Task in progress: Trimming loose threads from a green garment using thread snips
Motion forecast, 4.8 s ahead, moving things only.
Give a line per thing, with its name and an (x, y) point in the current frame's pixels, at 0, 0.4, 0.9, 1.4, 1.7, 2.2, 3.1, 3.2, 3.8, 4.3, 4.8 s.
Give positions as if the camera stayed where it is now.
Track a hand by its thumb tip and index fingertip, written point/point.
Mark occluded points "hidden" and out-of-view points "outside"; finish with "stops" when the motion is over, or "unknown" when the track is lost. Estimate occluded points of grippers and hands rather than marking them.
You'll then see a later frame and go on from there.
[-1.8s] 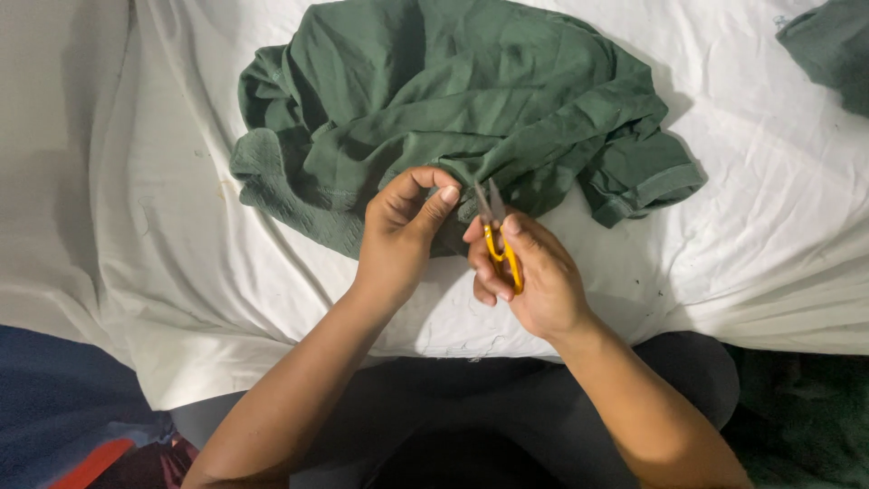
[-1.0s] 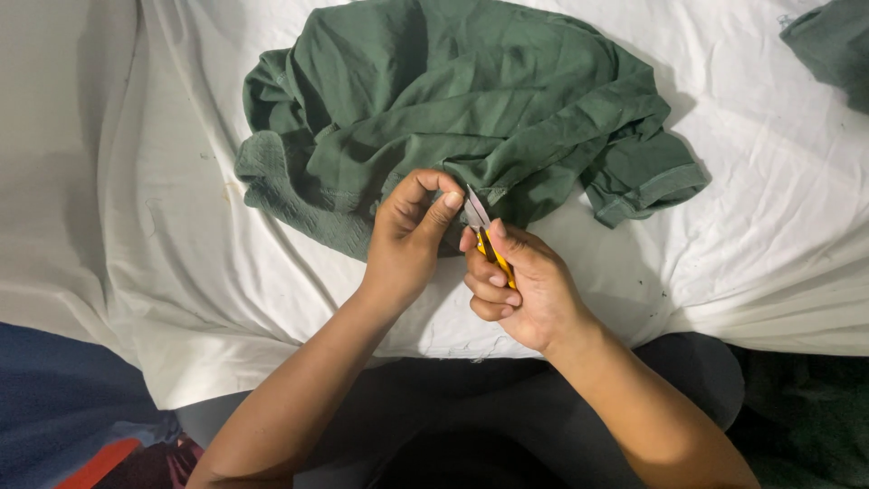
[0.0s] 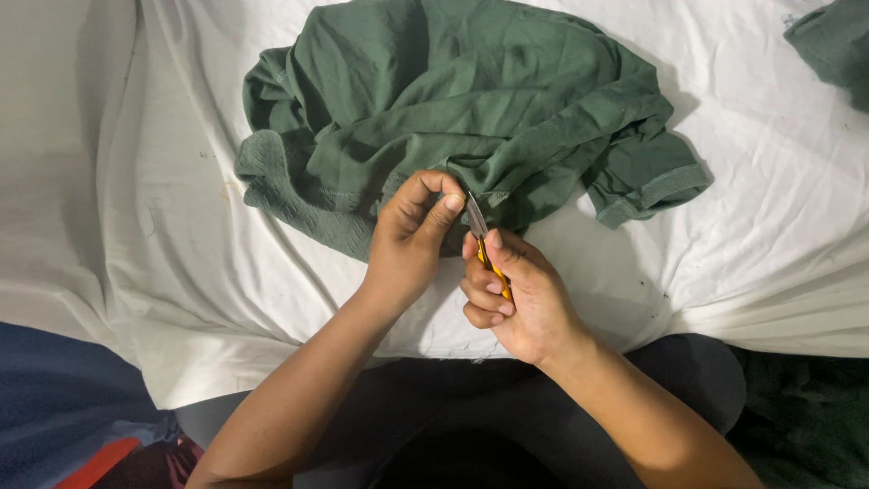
yellow thread snips: (486, 246) (486, 249) (485, 251) (485, 252) (483, 256) (484, 256) (544, 210) (540, 205) (570, 181) (568, 186) (532, 242)
left hand: (456, 191)/(458, 192) (453, 190)/(456, 194) (454, 192)/(458, 197) (456, 194)/(458, 194) (451, 194)/(451, 192) (455, 201)/(457, 201) (451, 331)/(455, 328) (465, 278)/(459, 229) (463, 224)/(450, 161) (460, 217)/(460, 187) (483, 226)/(482, 206)
right hand: (493, 231)/(463, 247) (494, 231)/(464, 251) (492, 234)/(463, 254) (491, 236)/(465, 254) (490, 242)/(462, 260) (490, 242)/(467, 261) (506, 197)/(512, 177) (519, 190)/(520, 193) (537, 178)/(538, 174) (537, 177)/(540, 166) (491, 216)/(495, 215)

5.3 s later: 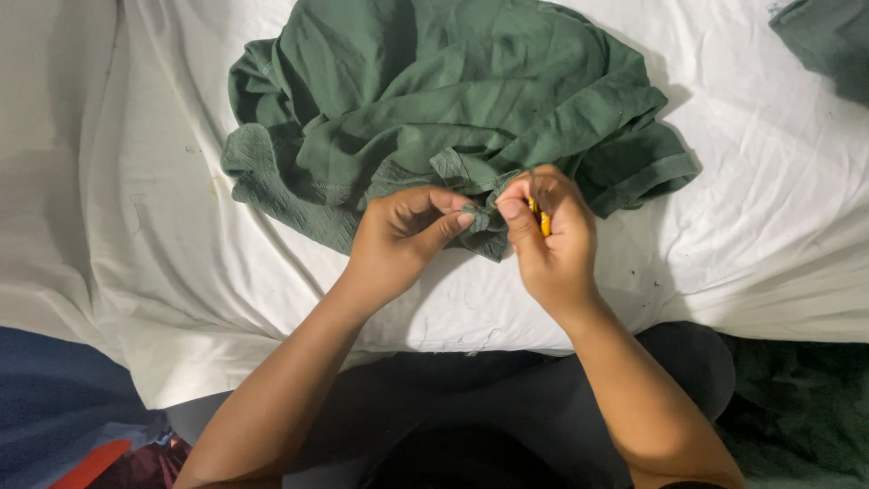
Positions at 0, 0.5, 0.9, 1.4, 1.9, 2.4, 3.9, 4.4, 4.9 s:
yellow thread snips: (538, 212) (518, 207) (507, 210) (506, 210) (506, 213) (510, 204) (584, 170) (604, 159) (572, 188)
left hand: (472, 220)/(471, 207) (458, 198)/(462, 188) (454, 198)/(458, 190) (454, 198)/(457, 193) (454, 199)/(457, 194) (451, 198)/(455, 186) (442, 206)/(443, 200) (433, 218)/(437, 209) (416, 186)/(418, 180)
right hand: (510, 194)/(507, 202) (499, 211)/(498, 181) (497, 217)/(490, 196) (496, 212)/(491, 195) (497, 216)/(488, 196) (499, 209)/(496, 183) (576, 169)/(563, 154) (559, 161)/(572, 142) (543, 186)/(548, 189)

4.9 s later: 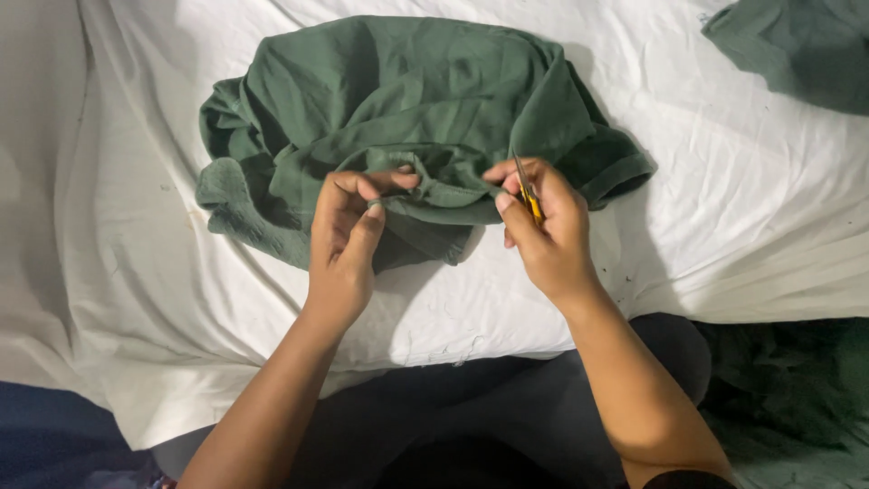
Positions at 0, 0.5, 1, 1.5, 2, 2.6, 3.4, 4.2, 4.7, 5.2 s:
yellow thread snips: (528, 194) (506, 210) (507, 221) (489, 230) (498, 213) (543, 191) (557, 213) (547, 200) (540, 197) (537, 214)
left hand: (378, 205)/(380, 198) (460, 242)/(452, 230) (439, 229)/(439, 225) (443, 233)/(445, 231) (429, 223)/(437, 233) (448, 255)/(446, 222) (353, 192)/(344, 212) (362, 192)/(381, 208) (343, 184)/(356, 208) (400, 238)/(375, 199)
right hand: (502, 195)/(506, 197) (485, 216)/(488, 217) (481, 205)/(481, 205) (460, 227)/(474, 208) (455, 238)/(476, 206) (503, 201)/(504, 181) (500, 206)/(515, 185) (515, 188)/(518, 193) (495, 196)/(513, 202) (493, 203)/(501, 203)

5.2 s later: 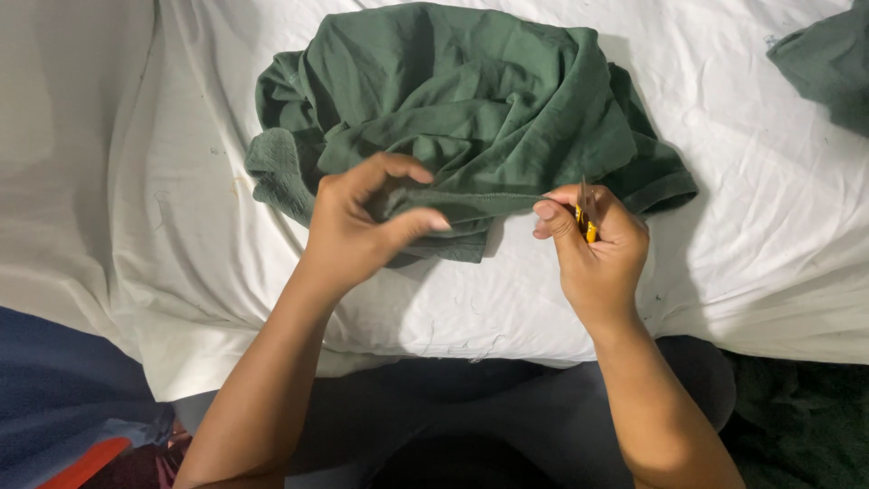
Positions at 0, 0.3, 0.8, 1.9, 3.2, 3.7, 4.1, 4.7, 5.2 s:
green garment: (464, 122) (462, 123) (467, 124) (452, 126) (429, 134) stops
yellow thread snips: (585, 217) (617, 205) (614, 187) (622, 164) (561, 199) (578, 200) (518, 183) (555, 228) (629, 179)
left hand: (448, 225)/(427, 183) (423, 214)/(429, 192) (339, 159)/(323, 165) (228, 136)/(157, 72) (357, 137)/(358, 136) (444, 206)/(413, 130) (419, 197)/(415, 139) (384, 152)/(347, 118) (395, 170)/(419, 144)
right hand: (541, 202)/(548, 202) (566, 190)/(580, 184) (576, 180)/(577, 164) (594, 155)/(593, 147) (543, 194)/(544, 195) (551, 184)/(551, 181) (504, 165)/(506, 166) (545, 262)/(547, 225) (586, 198)/(597, 165)

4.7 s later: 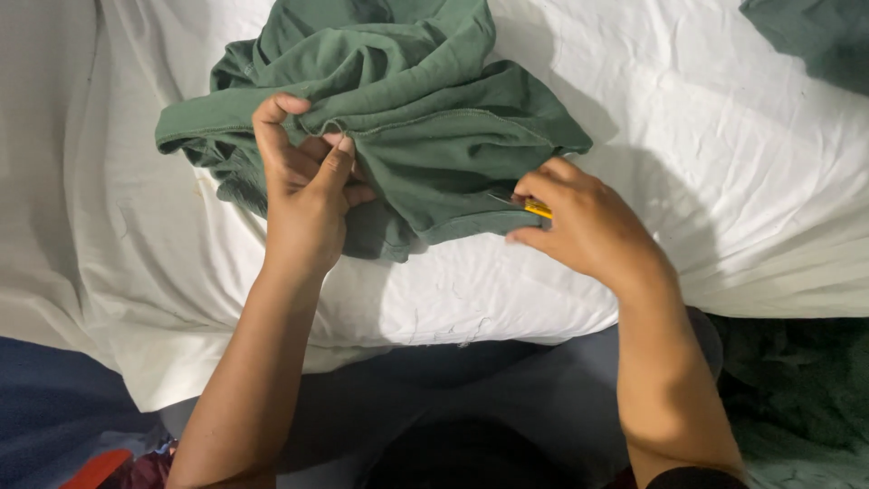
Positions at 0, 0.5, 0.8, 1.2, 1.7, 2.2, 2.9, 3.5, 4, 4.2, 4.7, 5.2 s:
yellow thread snips: (530, 205) (597, 149) (604, 143) (608, 140) (627, 130) (543, 171) (535, 177) (513, 194) (588, 191) (546, 198) (538, 200) (521, 228)
left hand: (344, 141)/(301, 108) (356, 159)/(376, 129) (376, 177)/(396, 119) (416, 187)/(446, 176) (377, 167)/(367, 160) (385, 158)/(382, 147) (374, 175)/(377, 128) (445, 190)/(443, 184) (427, 179)/(423, 173) (417, 174)/(413, 164) (428, 213)/(409, 185) (448, 209)/(443, 218)
right hand: (522, 241)/(521, 203) (556, 172)/(565, 137) (563, 165)/(569, 138) (566, 156)/(568, 133) (592, 130)/(583, 121) (501, 208)/(518, 152) (512, 192)/(508, 176) (484, 202)/(483, 196) (543, 198)/(540, 237) (492, 234)/(514, 193) (502, 203)/(510, 185) (493, 209)/(494, 204)

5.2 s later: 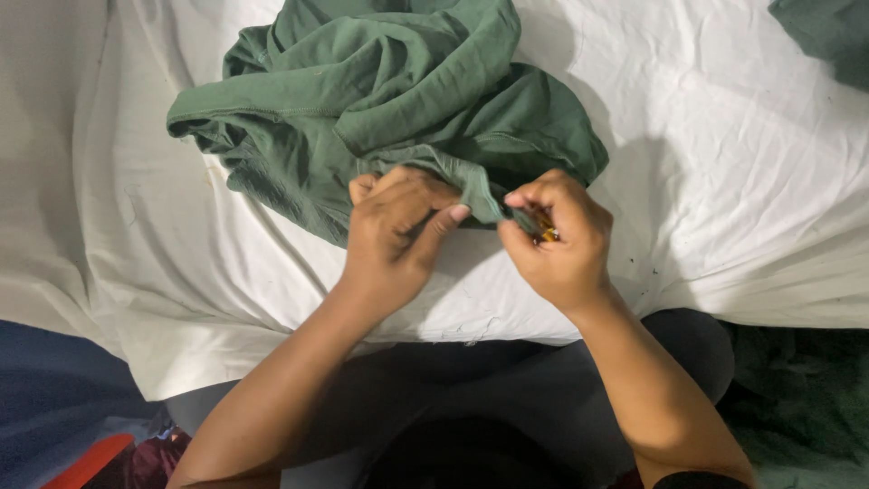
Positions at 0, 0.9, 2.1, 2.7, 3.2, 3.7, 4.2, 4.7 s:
green garment: (398, 109) (386, 110) (392, 123) (381, 135) (381, 135) (377, 114) (375, 102) (373, 112)
yellow thread snips: (539, 227) (642, 151) (610, 197) (500, 251) (490, 306) (558, 176) (586, 144) (578, 135)
left hand: (469, 205)/(463, 214) (352, 188)/(364, 154) (381, 253)/(387, 184) (371, 213)/(363, 168) (367, 197)/(359, 168) (444, 224)/(444, 173) (413, 186)/(424, 164) (346, 140)/(369, 120)
right hand: (511, 207)/(513, 202) (598, 144)/(608, 135) (558, 205)/(565, 208) (501, 228)/(471, 221) (448, 316)/(480, 326) (534, 181)/(543, 157) (561, 143)/(558, 151) (536, 130)/(544, 126)

